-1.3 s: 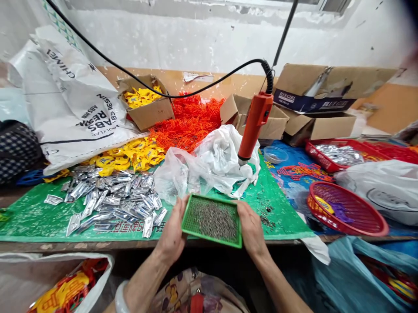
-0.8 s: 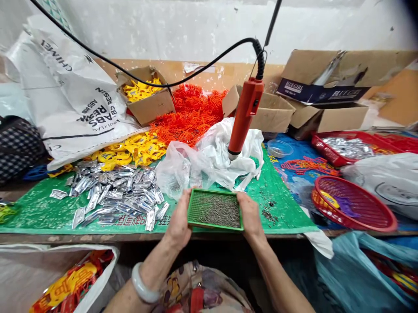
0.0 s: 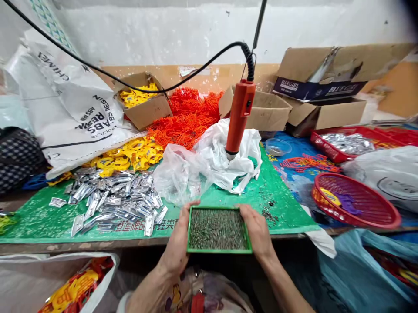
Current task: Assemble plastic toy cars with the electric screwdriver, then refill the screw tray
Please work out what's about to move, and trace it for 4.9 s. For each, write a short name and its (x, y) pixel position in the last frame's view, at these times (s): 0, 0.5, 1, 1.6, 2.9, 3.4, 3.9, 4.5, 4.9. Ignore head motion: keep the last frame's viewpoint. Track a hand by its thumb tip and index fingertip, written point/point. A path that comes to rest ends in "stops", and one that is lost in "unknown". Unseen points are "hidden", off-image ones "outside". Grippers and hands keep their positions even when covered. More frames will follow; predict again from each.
green screw tray with screws: (219, 230) (206, 232) (203, 231) (201, 241) (200, 236) (193, 247) (217, 244) (201, 277) (191, 248)
right hand: (236, 201)/(230, 209) (231, 206)/(222, 208) (227, 214)/(221, 222) (226, 218)/(221, 231) (223, 218)/(216, 226) (222, 216)/(214, 221) (233, 217)/(225, 218) (218, 231)/(216, 240) (223, 228)/(215, 232)

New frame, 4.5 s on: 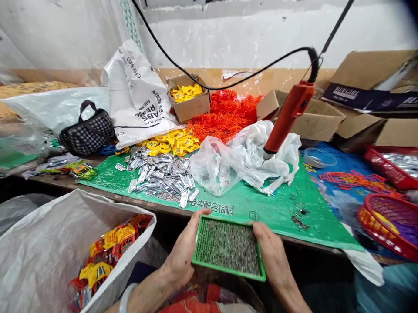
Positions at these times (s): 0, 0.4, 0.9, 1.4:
green screw tray with screws: (229, 247) (222, 222) (230, 249) (230, 223)
right hand: (248, 215)/(242, 224) (253, 214)/(243, 218) (254, 217)/(243, 217) (257, 215)/(245, 215)

